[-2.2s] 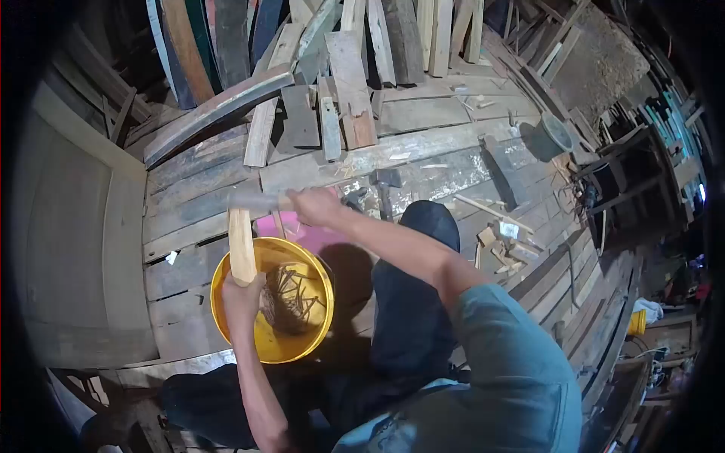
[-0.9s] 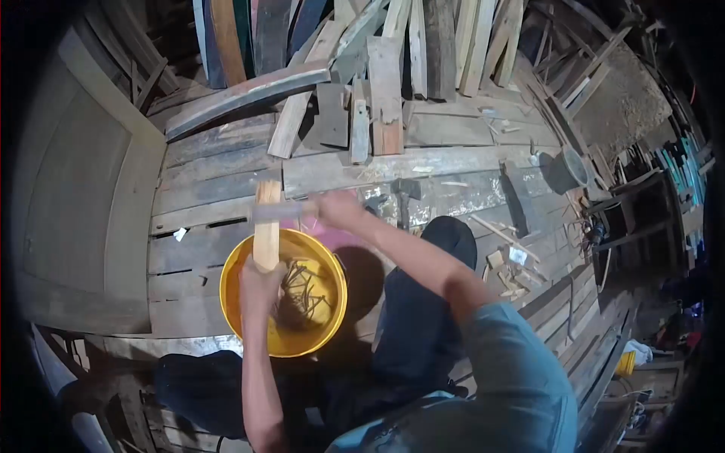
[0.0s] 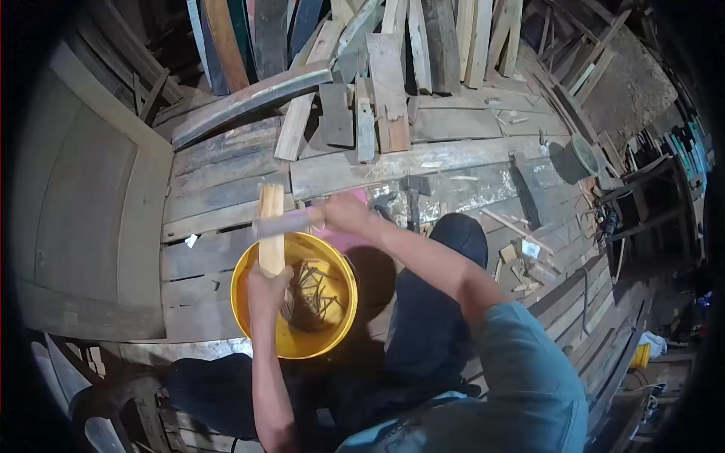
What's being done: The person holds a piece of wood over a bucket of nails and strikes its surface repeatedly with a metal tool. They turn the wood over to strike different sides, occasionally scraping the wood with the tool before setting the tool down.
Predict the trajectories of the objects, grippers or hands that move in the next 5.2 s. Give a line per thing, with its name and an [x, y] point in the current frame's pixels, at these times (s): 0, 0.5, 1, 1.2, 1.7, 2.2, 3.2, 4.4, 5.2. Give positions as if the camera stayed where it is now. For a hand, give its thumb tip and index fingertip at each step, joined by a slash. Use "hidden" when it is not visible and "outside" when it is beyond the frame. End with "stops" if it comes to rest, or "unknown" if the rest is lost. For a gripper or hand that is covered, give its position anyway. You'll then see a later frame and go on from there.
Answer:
pale wood piece: [272, 232] [269, 233] [271, 232] [274, 231] [271, 235] [273, 227] [268, 230] [237, 225] [252, 244]
flat metal tool with wooden handle: [294, 221] [287, 217] [301, 195] [296, 234] [288, 221] [303, 188] [282, 229] [276, 202] [286, 202]
left hand: [286, 270]/[276, 263] [286, 267]/[276, 262] [286, 270]/[277, 265] [287, 264]/[273, 252] [285, 268]/[277, 263] [288, 269]/[279, 265] [281, 268]/[273, 259] [243, 248]/[261, 233] [205, 246]/[214, 244]
right hand: [327, 219]/[321, 209] [325, 217]/[319, 206] [330, 211]/[321, 200] [323, 224]/[316, 214] [327, 214]/[318, 203] [333, 205]/[326, 191] [321, 220]/[312, 210] [282, 251]/[281, 242] [306, 254]/[295, 235]

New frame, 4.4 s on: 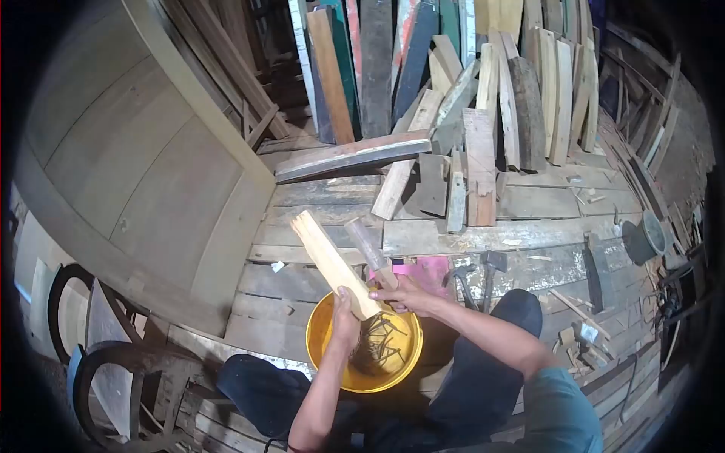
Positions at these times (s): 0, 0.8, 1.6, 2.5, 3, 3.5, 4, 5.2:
pale wood piece: [335, 266] [346, 285] [358, 282] [374, 276] [361, 277] stops
flat metal tool with wooden handle: [374, 256] [383, 258] [401, 230] [436, 207] [416, 215] [372, 272] [375, 278] [370, 294]
left hand: [336, 286]/[353, 278] [304, 276]/[310, 276] [300, 279]/[309, 272] [333, 287]/[333, 284] [335, 291]/[331, 290] [342, 298]/[339, 293] [358, 303]/[357, 299] [367, 301]/[359, 295]
right hand: [371, 297]/[370, 289] [390, 303]/[384, 286] [400, 275]/[400, 258] [429, 227]/[425, 233] [415, 241]/[415, 239] [395, 287]/[391, 270] [397, 290]/[393, 273] [393, 293]/[397, 279]

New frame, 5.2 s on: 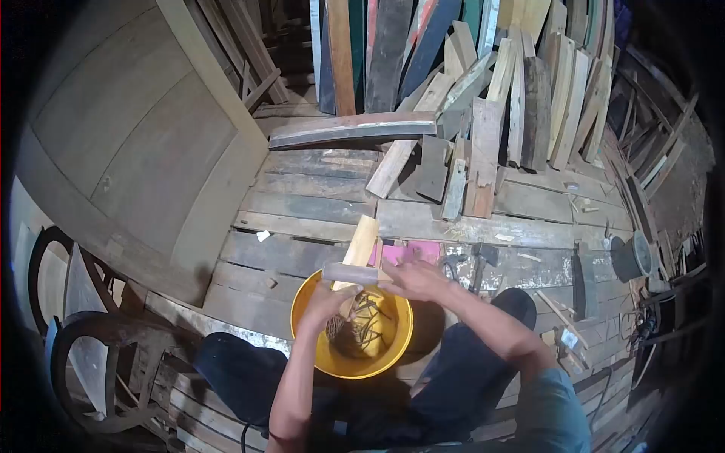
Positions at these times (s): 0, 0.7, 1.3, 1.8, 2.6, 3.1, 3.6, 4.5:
flat metal tool with wooden handle: [364, 275] [359, 269] [367, 274] [394, 226] [358, 275] [391, 229] [364, 268] [366, 255]
right hand: [388, 277]/[393, 262] [382, 275]/[391, 264] [386, 279]/[394, 267] [404, 243]/[414, 236] [384, 269]/[387, 252] [400, 248]/[400, 235] [385, 270]/[391, 260] [385, 265]/[389, 255]

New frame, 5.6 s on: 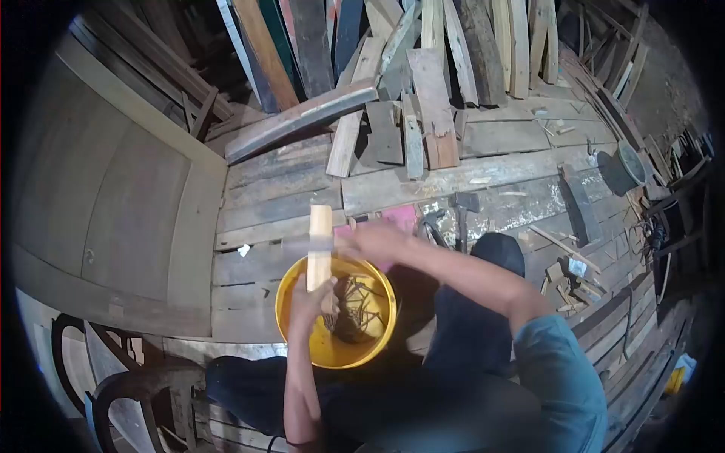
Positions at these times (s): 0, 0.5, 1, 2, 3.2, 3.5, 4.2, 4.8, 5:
flat metal tool with wooden handle: [323, 243] [332, 218] [323, 257] [355, 179] [337, 256] [334, 240] [341, 211] [340, 204] [334, 223]
left hand: [333, 276]/[323, 274] [333, 275]/[323, 277] [332, 274]/[321, 272] [332, 278]/[320, 275] [318, 282]/[304, 269] [308, 284]/[305, 278] [316, 286]/[308, 273] stops
right hand: [344, 251]/[346, 236] [349, 231]/[355, 219] [347, 252]/[339, 237] [366, 193]/[378, 194] [352, 252]/[362, 237] [347, 253]/[361, 238] [354, 241]/[364, 227] [352, 223]/[365, 212] [349, 232]/[361, 219]

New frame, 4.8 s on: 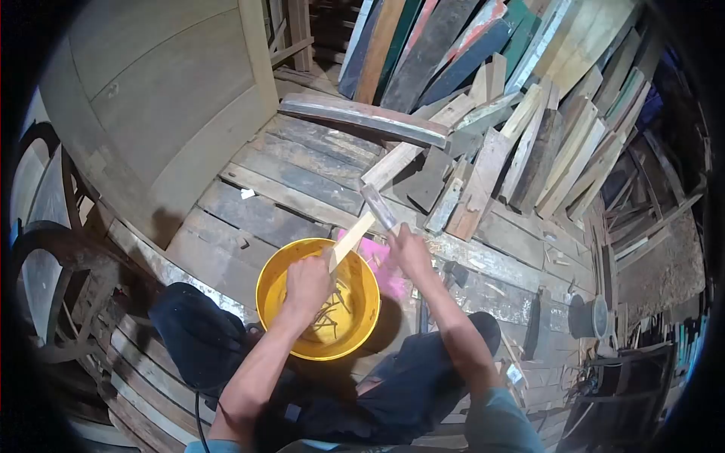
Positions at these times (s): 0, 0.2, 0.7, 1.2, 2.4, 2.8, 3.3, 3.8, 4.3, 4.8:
flat metal tool with wooden handle: [384, 216] [370, 229] [354, 256] [380, 227] [374, 225] [357, 255] [379, 217] [359, 251] [377, 226] [368, 236]
right hand: [386, 238]/[398, 236] [380, 245]/[393, 239] [366, 266]/[380, 249] [380, 249]/[392, 242] [375, 251]/[388, 240] [367, 269]/[379, 247] [380, 238]/[387, 227] [368, 268]/[377, 261] [382, 246]/[386, 250] [372, 259]/[385, 251]

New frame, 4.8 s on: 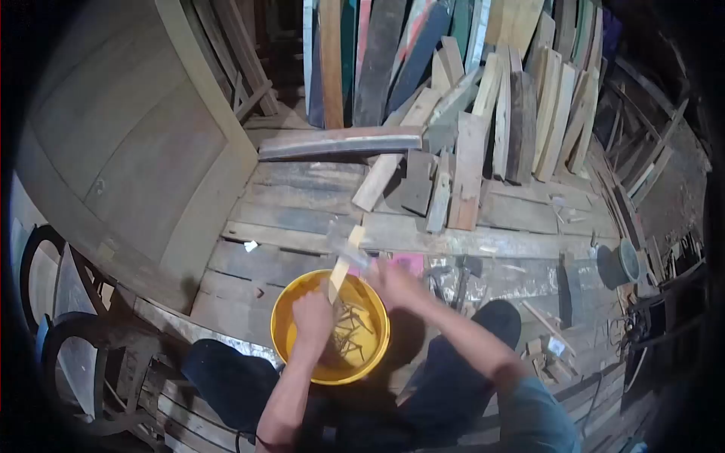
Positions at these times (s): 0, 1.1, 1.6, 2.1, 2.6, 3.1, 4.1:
flat metal tool with wooden handle: [359, 258] [366, 232] [353, 280] [366, 232] [349, 284] [361, 246] [348, 284]
right hand: [368, 279]/[380, 268] [372, 253]/[384, 252] [368, 283]/[378, 271] [375, 247]/[382, 248] [364, 292]/[372, 280] [368, 267]/[379, 263] [362, 297]/[370, 289]

